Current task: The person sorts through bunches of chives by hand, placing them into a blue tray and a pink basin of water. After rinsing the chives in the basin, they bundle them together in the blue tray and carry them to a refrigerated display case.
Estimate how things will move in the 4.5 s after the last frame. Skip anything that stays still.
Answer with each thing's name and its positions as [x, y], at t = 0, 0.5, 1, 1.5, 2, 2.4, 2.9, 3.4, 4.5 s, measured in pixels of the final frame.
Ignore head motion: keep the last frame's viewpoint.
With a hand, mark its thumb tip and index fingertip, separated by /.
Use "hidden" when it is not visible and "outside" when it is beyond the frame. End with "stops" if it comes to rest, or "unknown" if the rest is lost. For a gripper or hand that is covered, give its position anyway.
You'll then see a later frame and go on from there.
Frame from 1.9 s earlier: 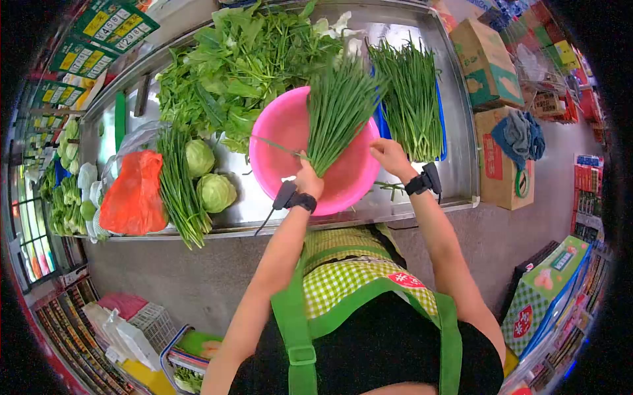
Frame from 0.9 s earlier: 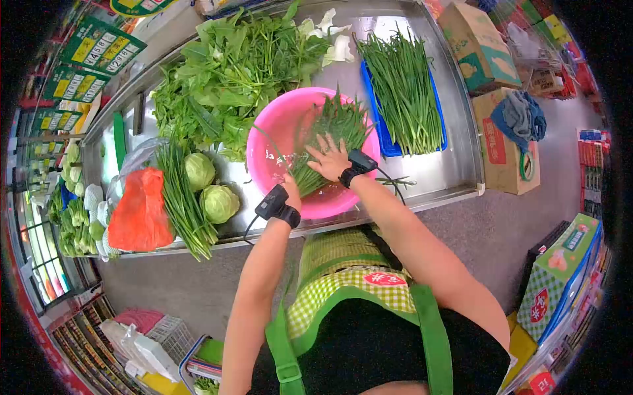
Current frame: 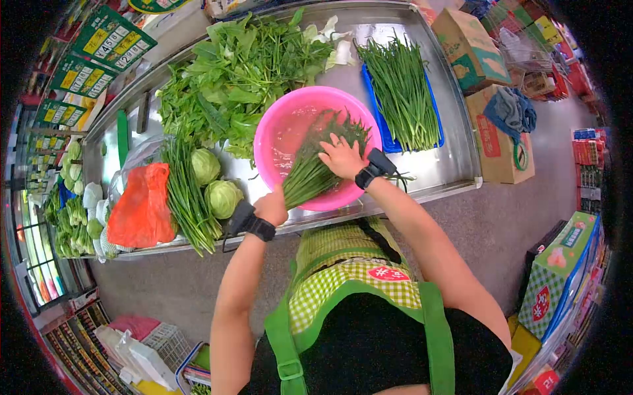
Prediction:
bunch of green chives: [321, 163] [328, 166] [349, 167] [354, 163] [353, 149] [386, 123] [438, 65] [401, 89] [399, 88]
left hand: [280, 207]/[278, 189] [334, 207]/[335, 207] [379, 208]/[372, 218] [365, 189]/[373, 187] [377, 187]/[382, 183] [400, 176]/[385, 153] [438, 109]/[425, 83] [332, 148]/[327, 141] [281, 198]/[279, 193]
right hand: [322, 156]/[326, 146] [325, 176]/[318, 189] [360, 194]/[358, 195] [370, 199]/[361, 186] [379, 199]/[368, 181] [413, 178]/[400, 168] [453, 108]/[439, 97] [408, 117]/[426, 97] [408, 121]/[414, 104]

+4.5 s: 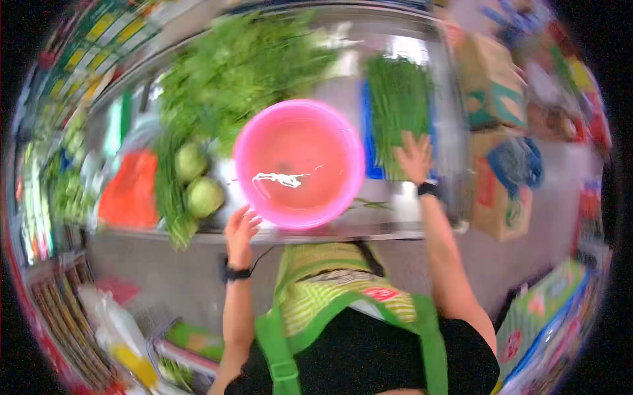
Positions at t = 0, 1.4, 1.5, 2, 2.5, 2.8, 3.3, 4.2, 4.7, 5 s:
bunch of green chives: [172, 188] [175, 185] [176, 186] [171, 188] [170, 187] [163, 168] [229, 166] [301, 140] [302, 147] [302, 151]
left hand: [246, 215]/[247, 208] [159, 205]/[175, 198] [161, 204]/[176, 197] [157, 207]/[171, 204] [163, 199]/[175, 195] [174, 205]/[173, 192] [230, 205]/[224, 193] [294, 166]/[300, 170] [293, 166]/[304, 179] [306, 165]/[329, 178]
right hand: [398, 150]/[410, 132] [171, 217]/[191, 196] [171, 216]/[192, 197] [165, 212]/[177, 201] [166, 216]/[174, 209] [173, 221]/[178, 193] [217, 220]/[226, 197] [299, 183]/[316, 169] [301, 178]/[318, 178] [308, 177]/[325, 178]

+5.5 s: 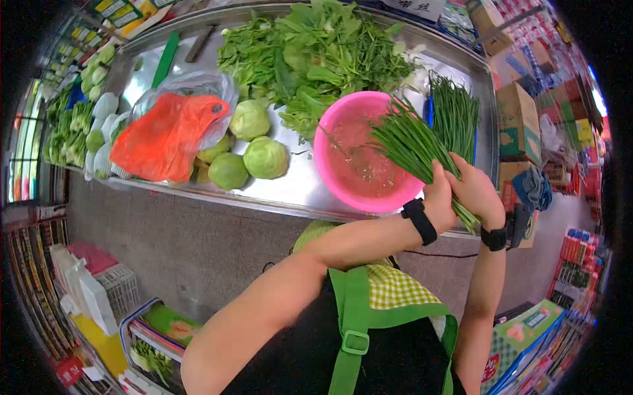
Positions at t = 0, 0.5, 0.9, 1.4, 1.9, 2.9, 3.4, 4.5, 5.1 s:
bunch of green chives: [420, 153] [432, 157] [429, 172] [471, 134] [454, 133] stops
left hand: [430, 161]/[453, 165] [438, 164]/[455, 165] [452, 189]/[466, 185] [485, 162]/[478, 159] [453, 150]/[441, 150] [439, 146]/[434, 143] [323, 149]/[320, 145] [392, 81]/[389, 84] [408, 121]/[404, 124]
right hand: [445, 172]/[452, 155] [459, 182]/[465, 161] [459, 202]/[464, 178] [488, 178]/[498, 162] [465, 162]/[472, 153] [478, 187]/[476, 182] [408, 173]/[405, 168] [432, 202]/[427, 196] [438, 193]/[433, 187]

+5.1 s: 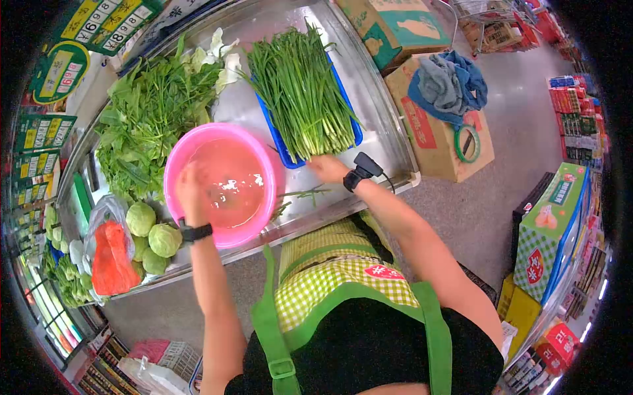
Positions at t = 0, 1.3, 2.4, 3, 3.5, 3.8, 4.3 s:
left hand: [194, 163]/[198, 163] [297, 145]/[297, 146] [302, 131]/[304, 132] [305, 138]/[290, 140] [301, 141]/[293, 139] [295, 142]/[292, 137] [304, 130]/[311, 138]
right hand: [316, 171]/[309, 167] [326, 131]/[327, 119] [315, 140]/[316, 138] [328, 129]/[322, 125] [300, 121]/[307, 118] [303, 114]/[308, 114] [317, 124]/[319, 125]

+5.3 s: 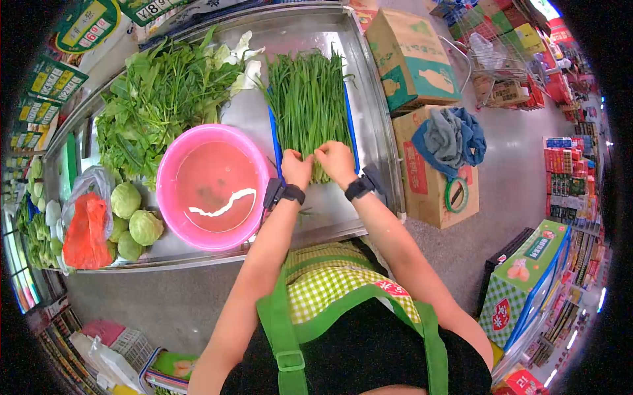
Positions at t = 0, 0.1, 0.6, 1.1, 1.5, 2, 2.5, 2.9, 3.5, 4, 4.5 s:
single chive stalk: hidden hidden hidden [333, 152] [327, 160] [325, 166] [298, 161] [260, 175] [271, 172] hidden hidden
left hand: [310, 156]/[297, 156] [309, 155]/[296, 156] [302, 149]/[292, 152] [325, 152]/[326, 153] [325, 162]/[321, 156] [320, 163]/[317, 160] [304, 162]/[300, 166] [262, 175]/[260, 175] [197, 164]/[200, 157] [297, 159]/[285, 154] [300, 146]/[281, 148]
right hand: [317, 151]/[323, 151] [314, 152]/[324, 154] [323, 148]/[327, 148] [331, 151]/[331, 153] [330, 159]/[329, 162] [336, 164]/[334, 168] [341, 175]/[342, 181] [332, 191]/[341, 196] [279, 164]/[275, 160] [329, 158]/[339, 150] [313, 165]/[318, 141]

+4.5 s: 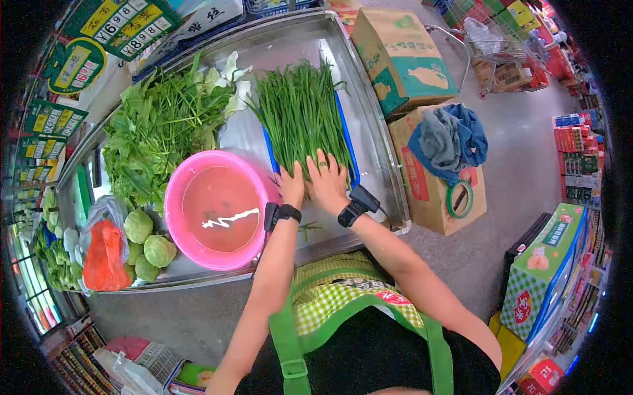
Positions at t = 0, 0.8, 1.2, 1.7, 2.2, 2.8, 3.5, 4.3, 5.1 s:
bunch of green chives: [304, 124] [304, 124] [307, 134] [301, 142] [231, 221] [164, 313] [114, 285] [72, 233] [92, 227]
blue plastic tray: [309, 143] [308, 147] [313, 151] [309, 159] [242, 235] [177, 321] [123, 299] [73, 262] [90, 260]
left hand: [297, 163]/[280, 165] [270, 159]/[271, 164] [268, 155]/[286, 153] [248, 179]/[266, 175] [184, 333]/[192, 318] [162, 346]/[168, 329] [116, 313]/[120, 298] [59, 294]/[58, 269] [77, 308]/[70, 277]
right hand: [310, 182]/[311, 158] [353, 165]/[353, 160] [356, 166]/[350, 163] [361, 181]/[352, 173] [307, 255]/[292, 247] [215, 314]/[203, 310] [109, 306]/[106, 258] [88, 304]/[75, 235] [115, 310]/[115, 233]

